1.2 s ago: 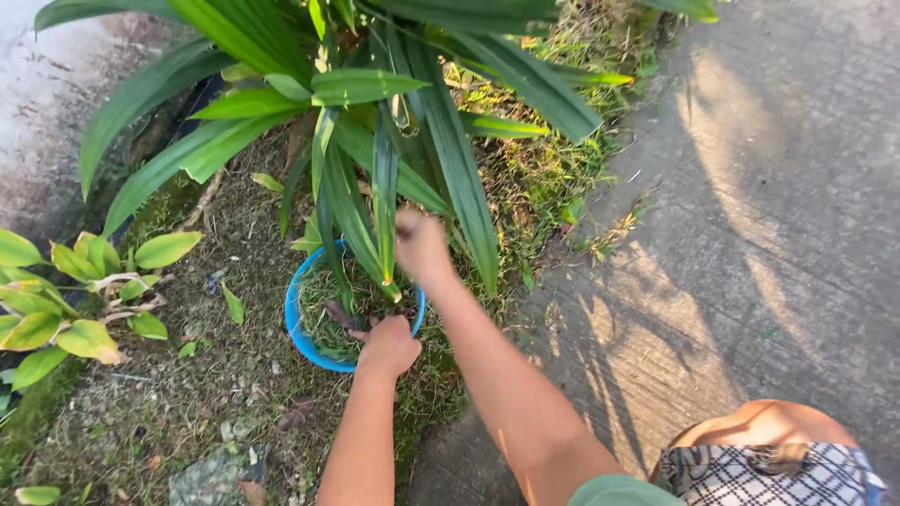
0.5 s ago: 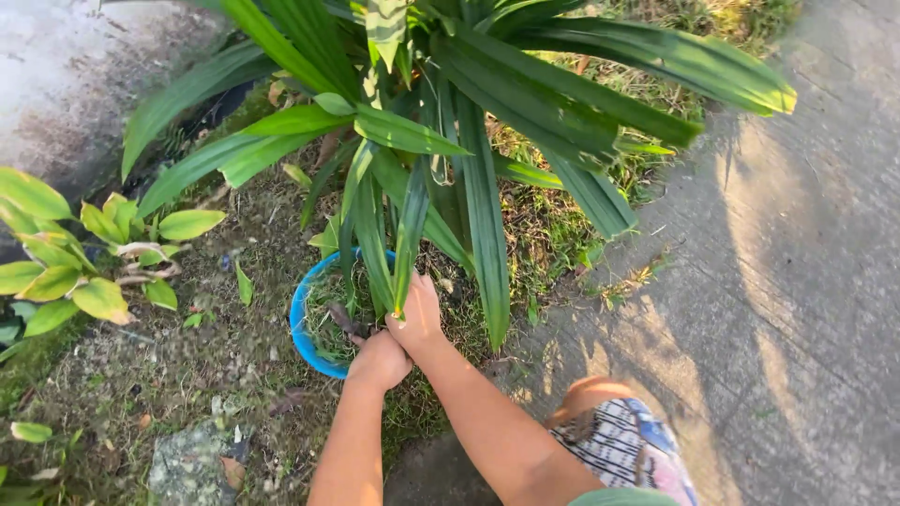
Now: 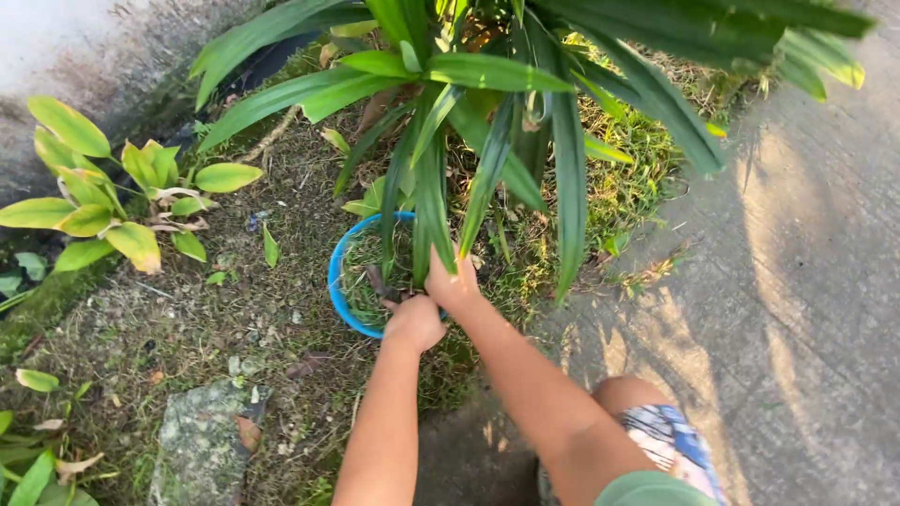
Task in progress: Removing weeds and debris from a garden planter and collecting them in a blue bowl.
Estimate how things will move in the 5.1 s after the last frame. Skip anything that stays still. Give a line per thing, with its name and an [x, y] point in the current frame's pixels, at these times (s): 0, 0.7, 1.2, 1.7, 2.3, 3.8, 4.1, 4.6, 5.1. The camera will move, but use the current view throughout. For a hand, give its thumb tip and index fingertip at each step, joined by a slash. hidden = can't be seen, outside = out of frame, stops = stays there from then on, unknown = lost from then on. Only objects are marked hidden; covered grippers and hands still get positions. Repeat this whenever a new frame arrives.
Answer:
blue bowl of weeds: [392, 274] [399, 264] [413, 278] [448, 294] [443, 293] [447, 287] [444, 292] [465, 290] [463, 294]
small rusty trowel: [381, 285] [386, 270] [393, 280] [418, 288] [415, 287] [422, 282] [419, 284] [420, 266] [420, 266]
small green weed sprig: hidden hidden hidden [523, 266] [539, 278] hidden [515, 238] hidden hidden
left hand: [437, 327]/[429, 318] [445, 319]/[446, 297] [441, 334]/[439, 325] [472, 350]/[465, 339] [465, 352]/[460, 342] [476, 344]/[465, 327] [463, 348]/[459, 330] [473, 364]/[483, 319] [438, 312]/[394, 267]
right hand: [436, 263]/[431, 241] [433, 306]/[424, 281] [552, 307]/[563, 292] [520, 263]/[526, 261] [532, 274]/[532, 272] [518, 270]/[522, 270] [505, 250]/[509, 243] [507, 266]/[497, 257] [516, 272]/[507, 260]

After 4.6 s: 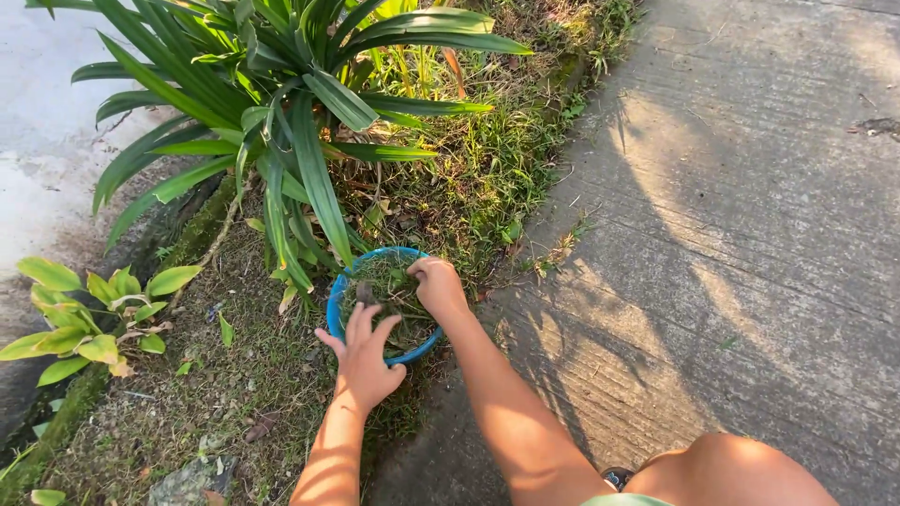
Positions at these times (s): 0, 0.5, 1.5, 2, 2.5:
left hand: [396, 367]/[399, 324] [375, 334]/[323, 300] [379, 349]/[346, 303] stops

